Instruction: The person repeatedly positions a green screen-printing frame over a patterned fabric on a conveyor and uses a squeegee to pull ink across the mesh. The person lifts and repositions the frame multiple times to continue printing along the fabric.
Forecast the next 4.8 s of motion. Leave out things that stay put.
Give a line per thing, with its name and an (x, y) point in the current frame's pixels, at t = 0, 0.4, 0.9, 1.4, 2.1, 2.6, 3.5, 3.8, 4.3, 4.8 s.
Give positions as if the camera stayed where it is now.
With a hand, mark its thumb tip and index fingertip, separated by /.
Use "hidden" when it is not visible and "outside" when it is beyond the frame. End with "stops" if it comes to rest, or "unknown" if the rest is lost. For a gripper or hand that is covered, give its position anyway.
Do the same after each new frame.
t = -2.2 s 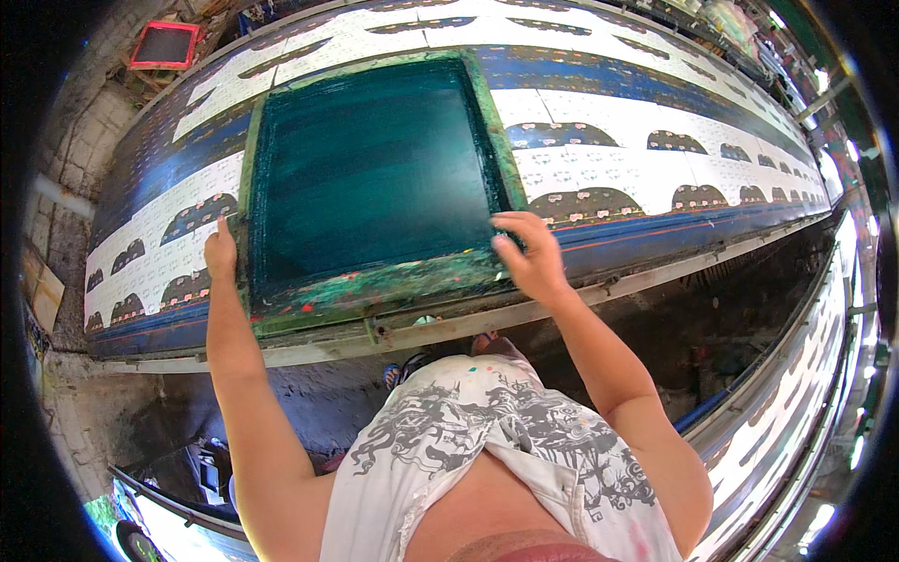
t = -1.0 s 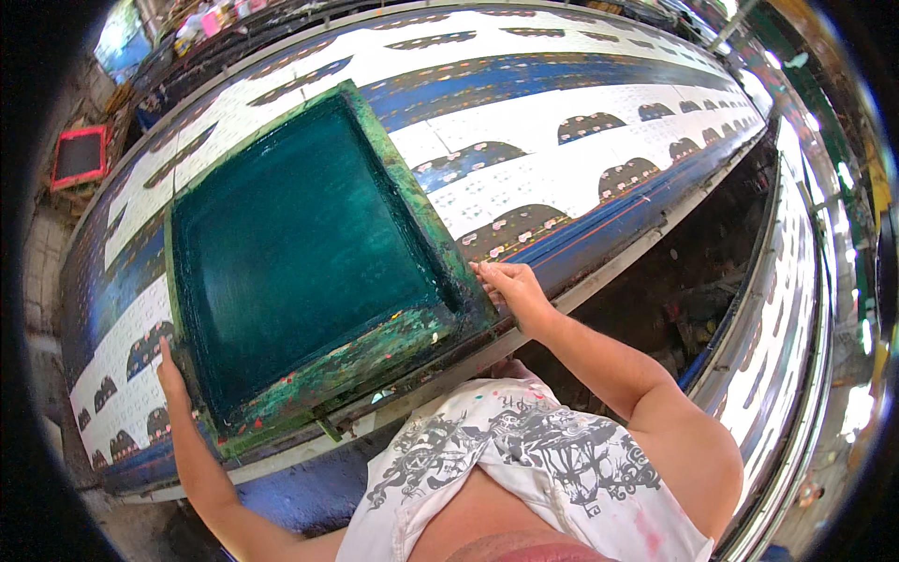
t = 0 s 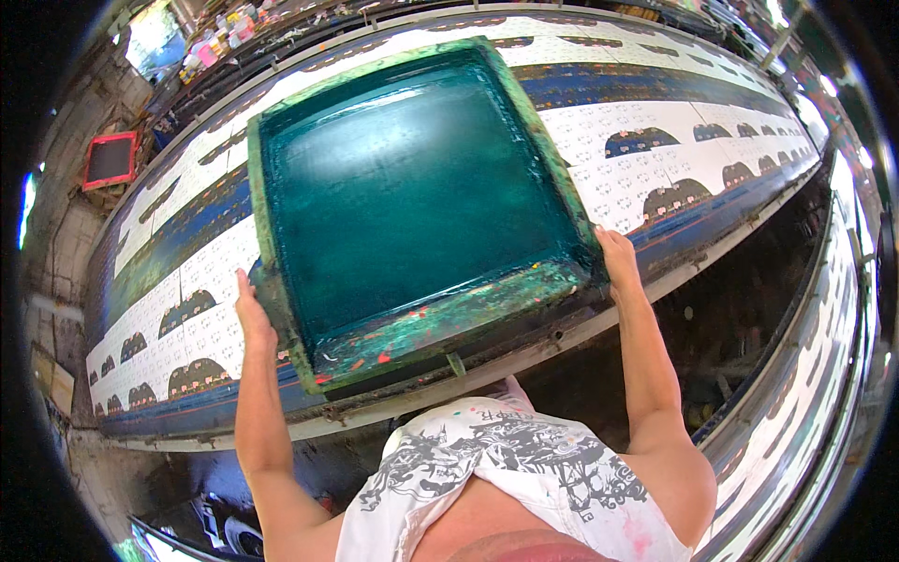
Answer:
green screen-printing frame: (419, 205) (475, 196) (486, 199) (476, 201) (475, 204) (471, 207) (474, 212) (479, 210) (483, 202) (496, 207)
paint-stained squeegee: (447, 320) (512, 306) (524, 300) (518, 288) (508, 263) (459, 141) (458, 138) (491, 220) (528, 299) (534, 299)
left hand: (238, 270)/(269, 273) (296, 256)/(323, 263) (313, 250)/(334, 269) (336, 239)/(345, 270) (333, 243)/(347, 264) (324, 261)/(338, 280) (325, 260)/(340, 279) (329, 248)/(342, 268) (331, 237)/(334, 258) (306, 255)/(308, 282)
right hand: (596, 227)/(592, 244) (638, 224)/(635, 240) (638, 238)/(641, 227) (546, 290)/(530, 275) (527, 262)/(503, 254) (464, 145)/(451, 140) (466, 142)/(455, 136) (502, 224)/(491, 213) (518, 316)/(513, 288) (634, 226)/(628, 207)

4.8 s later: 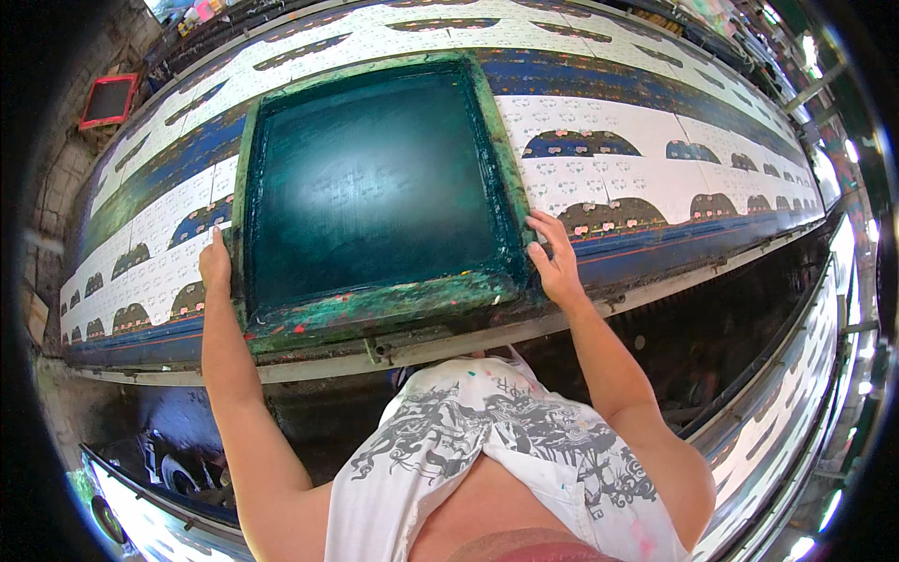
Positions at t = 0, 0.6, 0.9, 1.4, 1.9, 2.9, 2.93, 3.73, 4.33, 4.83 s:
green screen-printing frame: (377, 200) (380, 185) (400, 183) (542, 150) (672, 153) (653, 173) (652, 173) (671, 167) (667, 167) (661, 168)
paint-stained squeegee: (386, 305) (387, 310) (397, 298) (570, 242) (690, 231) (701, 245) (701, 245) (698, 235) (664, 146) (629, 82)
left hand: (215, 226)/(221, 249) (215, 233)/(229, 264) (209, 230)/(225, 255) (280, 158)/(315, 185) (523, 134)/(537, 161) (584, 164)/(576, 181) (583, 163)/(573, 181) (598, 149)/(578, 170) (594, 161)/(580, 184) (594, 171)/(584, 193)
right hand: (528, 243)/(529, 219) (587, 229)/(557, 213) (591, 215)/(549, 191) (688, 173)/(655, 157) (743, 191)/(726, 182) (730, 227)/(731, 214) (728, 236)/(728, 223) (713, 236)/(702, 226) (671, 150)/(661, 139) (636, 87)/(626, 78)

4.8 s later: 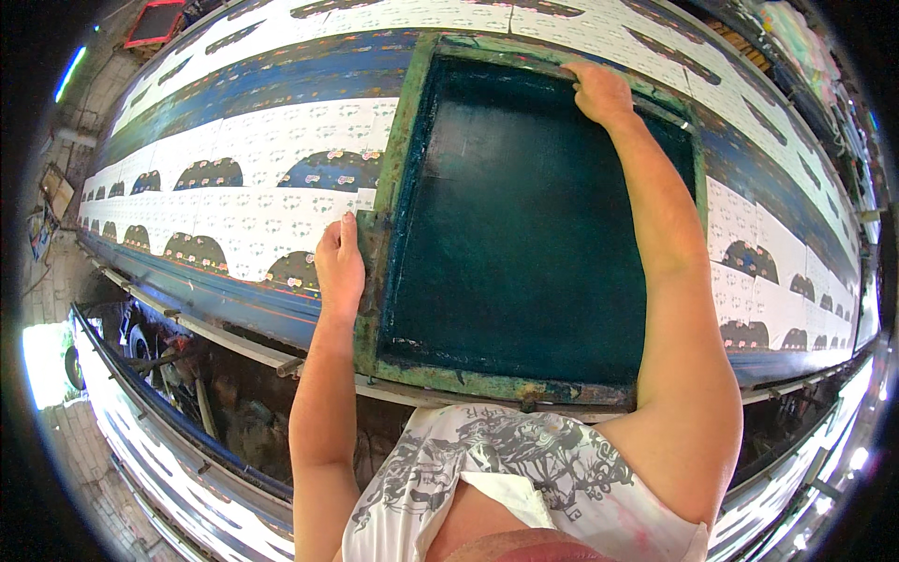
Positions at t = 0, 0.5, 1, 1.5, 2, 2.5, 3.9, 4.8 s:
green screen-printing frame: (537, 225) (539, 223) (548, 230) (557, 218) (572, 234) (574, 235) (783, 290) (796, 298)
paint-stained squeegee: (569, 76) (567, 113) (550, 288) (537, 354) (543, 361) (540, 365) (765, 370) (777, 369)
left hand: (347, 214)/(354, 235) (351, 208)/(354, 233) (366, 186)/(370, 208) (359, 176)/(358, 199) (336, 185)/(324, 206) (340, 190)/(334, 229) (702, 235)/(677, 236) (732, 280)/(722, 284)
right hand: (576, 86)/(563, 70) (574, 127)/(562, 110) (562, 306)/(553, 286) (526, 382)/(538, 348) (681, 334)/(691, 303) (711, 324)/(703, 299) (813, 326)/(810, 308) (821, 339)/(814, 322)

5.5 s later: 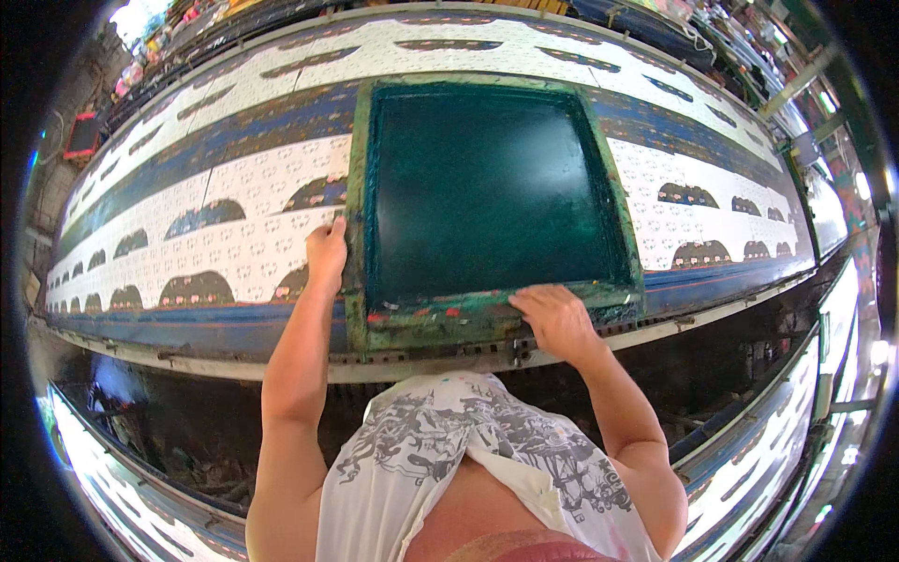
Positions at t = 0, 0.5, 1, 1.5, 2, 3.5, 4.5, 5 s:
green screen-printing frame: (489, 204) (484, 205) (485, 204) (475, 204) (480, 208) (477, 202) (503, 203) (538, 202)
paint-stained squeegee: (503, 305) (502, 305) (489, 218) (474, 102) (478, 100) (513, 310) (518, 315) (556, 305)
left hand: (342, 216)/(341, 235) (358, 210)/(355, 222) (349, 220)/(345, 230) (344, 232)/(336, 236) (338, 234)/(336, 247) (310, 214)/(305, 229) (315, 219)/(310, 255) (308, 206)/(314, 238)
right hand: (530, 318)/(515, 299) (534, 309)/(512, 291) (509, 227)/(486, 206) (481, 108)/(468, 100) (485, 106)/(474, 96) (573, 274)/(577, 250) (645, 230)/(640, 220) (660, 209)/(652, 193)

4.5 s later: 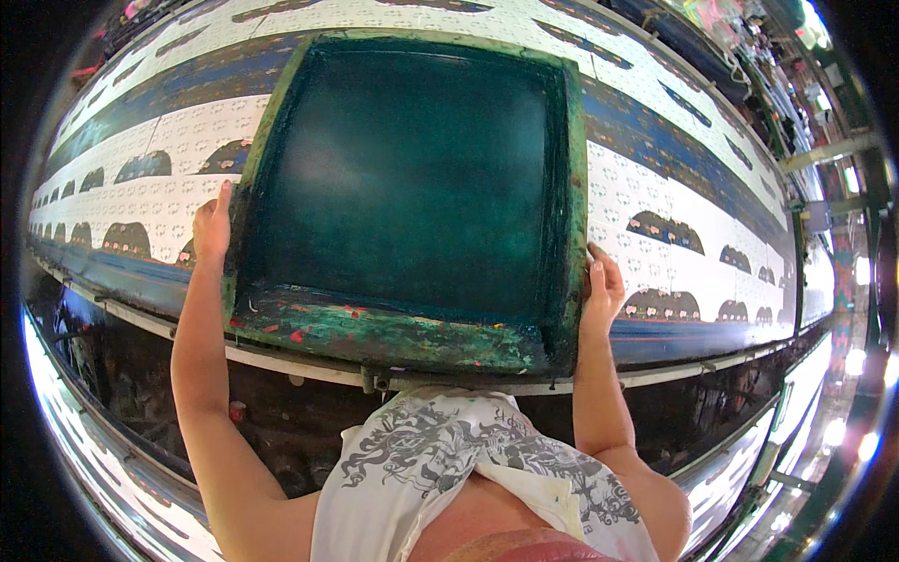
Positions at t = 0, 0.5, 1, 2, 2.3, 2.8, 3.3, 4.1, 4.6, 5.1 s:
green screen-printing frame: (414, 194) (455, 201) (629, 230) (718, 258) (716, 255) (688, 256) (697, 258) (693, 257) (682, 254) (683, 254)
paint-stained squeegee: (391, 334) (427, 336) (636, 329) (711, 340) (708, 335) (700, 338) (699, 326) (704, 247) (697, 167) (697, 170)
left hand: (225, 184)/(223, 217) (217, 170)/(223, 202) (382, 135)/(388, 151) (648, 245)/(638, 247) (642, 244)/(631, 251) (624, 238)/(610, 256) (631, 240)/(614, 240) (631, 251)/(617, 248) (622, 256)/(611, 254) (622, 255)/(609, 257)
right hand: (594, 262)/(593, 247) (614, 247)/(612, 222) (726, 258)/(717, 240) (752, 288)/(745, 276) (748, 291)/(745, 279) (703, 351)/(706, 338) (708, 332)/(701, 321) (704, 252)/(699, 239) (696, 173)/(690, 162) (698, 177)/(692, 165)

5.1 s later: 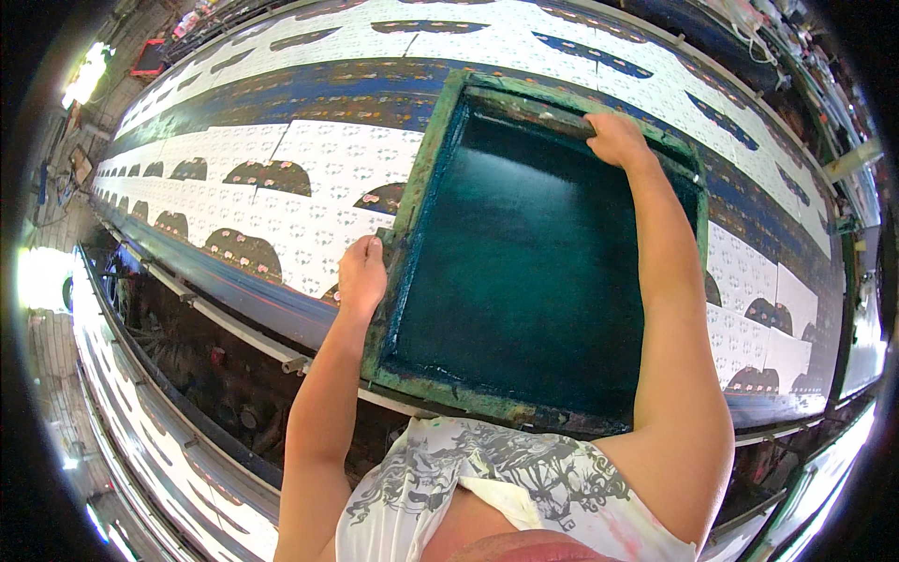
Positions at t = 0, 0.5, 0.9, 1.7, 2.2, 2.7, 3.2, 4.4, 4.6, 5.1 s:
green screen-printing frame: (545, 256) (545, 256) (551, 252) (576, 266) (581, 267) (594, 276) (732, 306) (793, 343) (770, 327) (774, 331)
paint-stained squeegee: (583, 129) (556, 283) (530, 372) (539, 389) (539, 384) (557, 396) (718, 401) (769, 413) (767, 410) (765, 403)
left hand: (374, 240)/(377, 244) (388, 222)/(392, 227) (392, 214)/(394, 217) (362, 209)/(349, 232) (358, 207)/(355, 227) (349, 195)/(352, 220) (535, 202)/(528, 211) (740, 330)/(730, 326) (742, 326)/(728, 322) (734, 317)/(719, 331)
right hand: (593, 141)/(587, 126) (572, 296)/(564, 279) (533, 386)/(536, 362) (671, 353)/(684, 327) (693, 347)/(691, 330) (721, 348)/(720, 320) (798, 341)/(797, 319) (813, 376)/(812, 361) (791, 396)/(798, 385) (769, 409)/(769, 396)

